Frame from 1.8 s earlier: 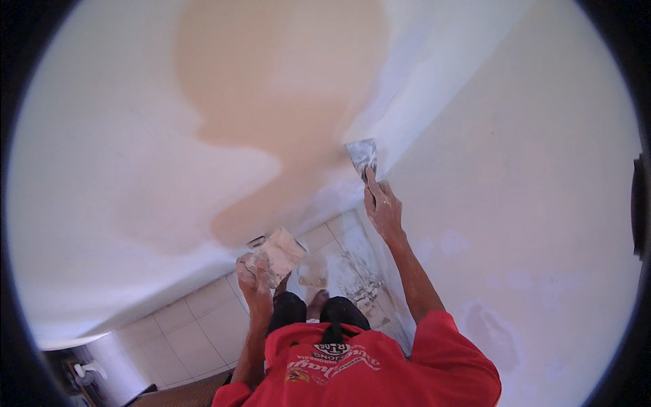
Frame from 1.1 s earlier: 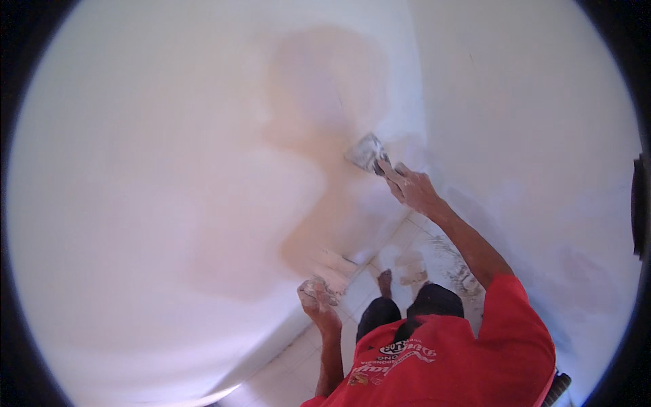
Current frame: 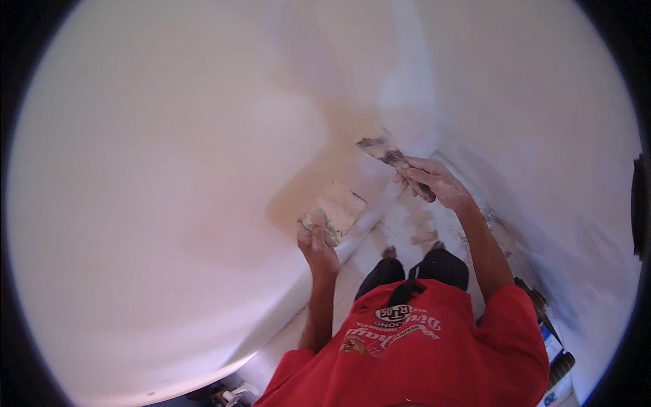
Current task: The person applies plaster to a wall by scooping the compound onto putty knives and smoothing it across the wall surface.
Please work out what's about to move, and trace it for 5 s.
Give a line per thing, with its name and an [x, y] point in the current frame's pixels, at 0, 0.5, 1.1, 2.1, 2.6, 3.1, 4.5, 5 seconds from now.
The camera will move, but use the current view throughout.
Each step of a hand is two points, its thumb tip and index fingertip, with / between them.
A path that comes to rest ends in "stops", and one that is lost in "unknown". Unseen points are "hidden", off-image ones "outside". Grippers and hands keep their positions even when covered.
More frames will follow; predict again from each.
metal putty knife with handle: [395, 160] [405, 193] [407, 240] [414, 224] [437, 212] [457, 234] [440, 215] [395, 226]
flat rectangular plaster scraper: [336, 212] [353, 201] [359, 189] [361, 225] [367, 220] [367, 224] [335, 219] [335, 263]
left hand: [316, 220]/[316, 214] [335, 194]/[340, 187] [340, 197]/[338, 187] [346, 216]/[354, 212] [348, 216]/[354, 212] [349, 217]/[354, 213] [324, 218]/[325, 213] [325, 259]/[331, 256]
right hand: [410, 175]/[399, 176] [426, 211]/[411, 191] [424, 257]/[412, 255] [432, 240]/[420, 226] [448, 232]/[437, 227] [445, 236]/[441, 220] [456, 233]/[456, 212] [397, 231]/[395, 228]

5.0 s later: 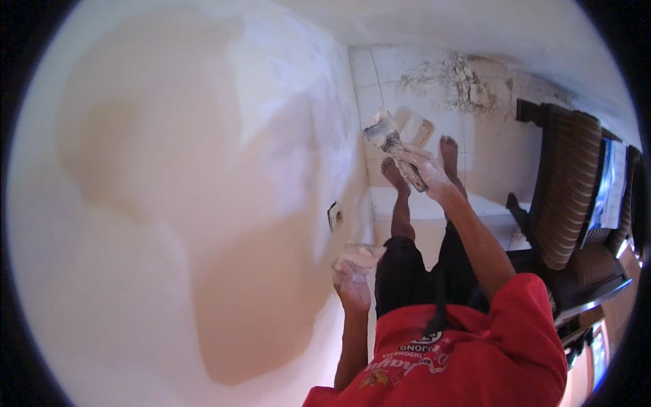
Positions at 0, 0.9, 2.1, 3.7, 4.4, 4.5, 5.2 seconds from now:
metal putty knife with handle: [394, 149] [352, 122] [348, 111] [333, 93] [352, 104] [353, 101] [301, 138]
flat rectangular plaster scraper: [359, 257] [377, 254] [375, 250] [375, 245] stops
left hand: [344, 264]/[347, 254] [361, 256]/[363, 249] [359, 252]/[362, 245] [360, 247]/[363, 240] stops
right hand: [403, 153]/[395, 151] [360, 130]/[356, 124] [351, 115]/[346, 121] [337, 96]/[334, 101] [352, 107]/[349, 111] [353, 100]/[351, 106] [313, 157]/[307, 144]

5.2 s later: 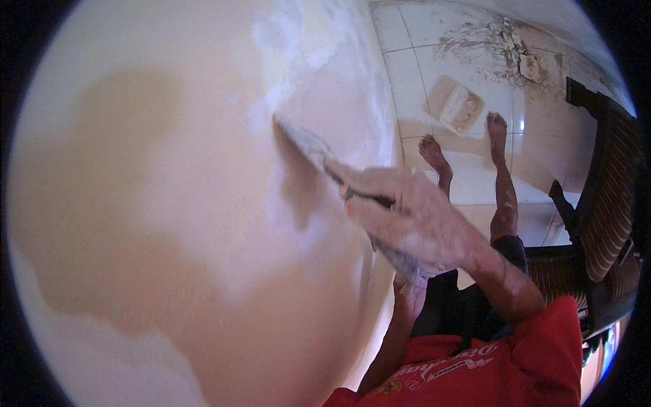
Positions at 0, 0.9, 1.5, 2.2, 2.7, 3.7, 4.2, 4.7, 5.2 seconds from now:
metal putty knife with handle: [331, 168] [319, 129] [324, 127] [362, 230] [424, 108] [493, 222] [485, 191] [492, 210] [418, 101]
flat rectangular plaster scraper: [432, 270] [431, 268] [430, 268] [427, 263] [425, 260] [420, 225] [422, 207] [425, 202] [433, 239]
left hand: [411, 271]/[414, 261] [413, 273]/[414, 263] [414, 273]/[415, 262] [414, 273]/[414, 260] [406, 264]/[406, 250] [413, 238]/[416, 229] [398, 210]/[404, 199] [410, 225]/[410, 215] [422, 247]/[421, 242]
right hand: [357, 208]/[341, 171] [366, 169]/[332, 128] [374, 170]/[342, 129] [403, 247]/[374, 212] [446, 127]/[428, 123] [518, 227]/[495, 230] [507, 202]/[496, 182] [518, 217]/[501, 219] [436, 115]/[426, 113]

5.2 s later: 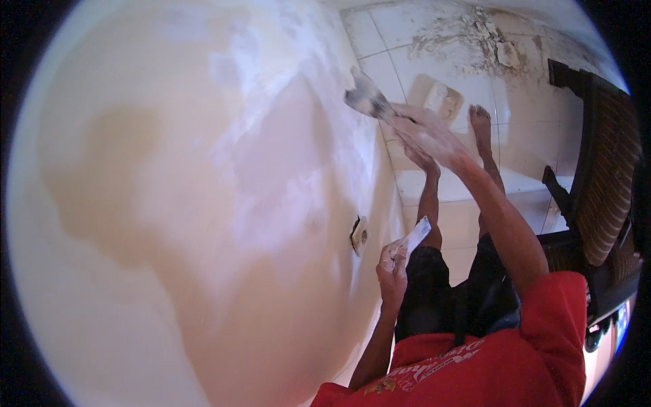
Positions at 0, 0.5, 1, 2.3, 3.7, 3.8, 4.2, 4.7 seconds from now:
metal putty knife with handle: [380, 109] [327, 157] [351, 98] [333, 117] [356, 110] [355, 107] [343, 206] [346, 143]
left hand: [400, 248]/[400, 243] [399, 245]/[400, 242] [403, 243]/[402, 242] [405, 241]/[406, 240] [407, 237]/[407, 236] [408, 237]/[409, 237] [407, 243]/[403, 240] [413, 235]/[409, 232]
right hand: [397, 121]/[391, 119] [333, 184]/[334, 159] [353, 89]/[354, 100] [343, 138]/[339, 115] [356, 114]/[361, 127] [357, 110]/[363, 123] [355, 211]/[343, 195] [350, 157]/[342, 157]

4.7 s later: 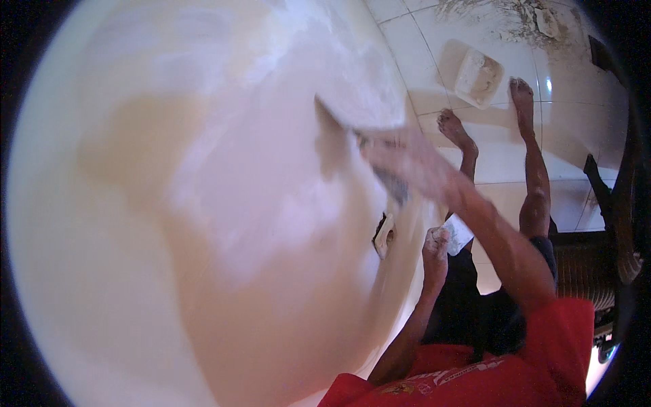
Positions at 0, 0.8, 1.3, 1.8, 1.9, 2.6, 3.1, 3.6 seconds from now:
metal putty knife with handle: [356, 135] outside [390, 2] outside outside [327, 47] outside [419, 17]
flat rectangular plaster scraper: [457, 234] [437, 118] [439, 124] [423, 123] [423, 122] [431, 127] [433, 126] [419, 116]
left hand: [445, 235]/[441, 229] [422, 135]/[421, 136] [428, 153]/[405, 149] [416, 146]/[404, 144] [417, 144]/[405, 142] [417, 148]/[402, 144] [420, 151]/[408, 143] [410, 145]/[406, 132]
right hand: [361, 157]/[352, 154] [447, 7]/[422, 21] [417, 36]/[391, 17] outside outside [362, 49]/[331, 37] outside [441, 37]/[421, 21]

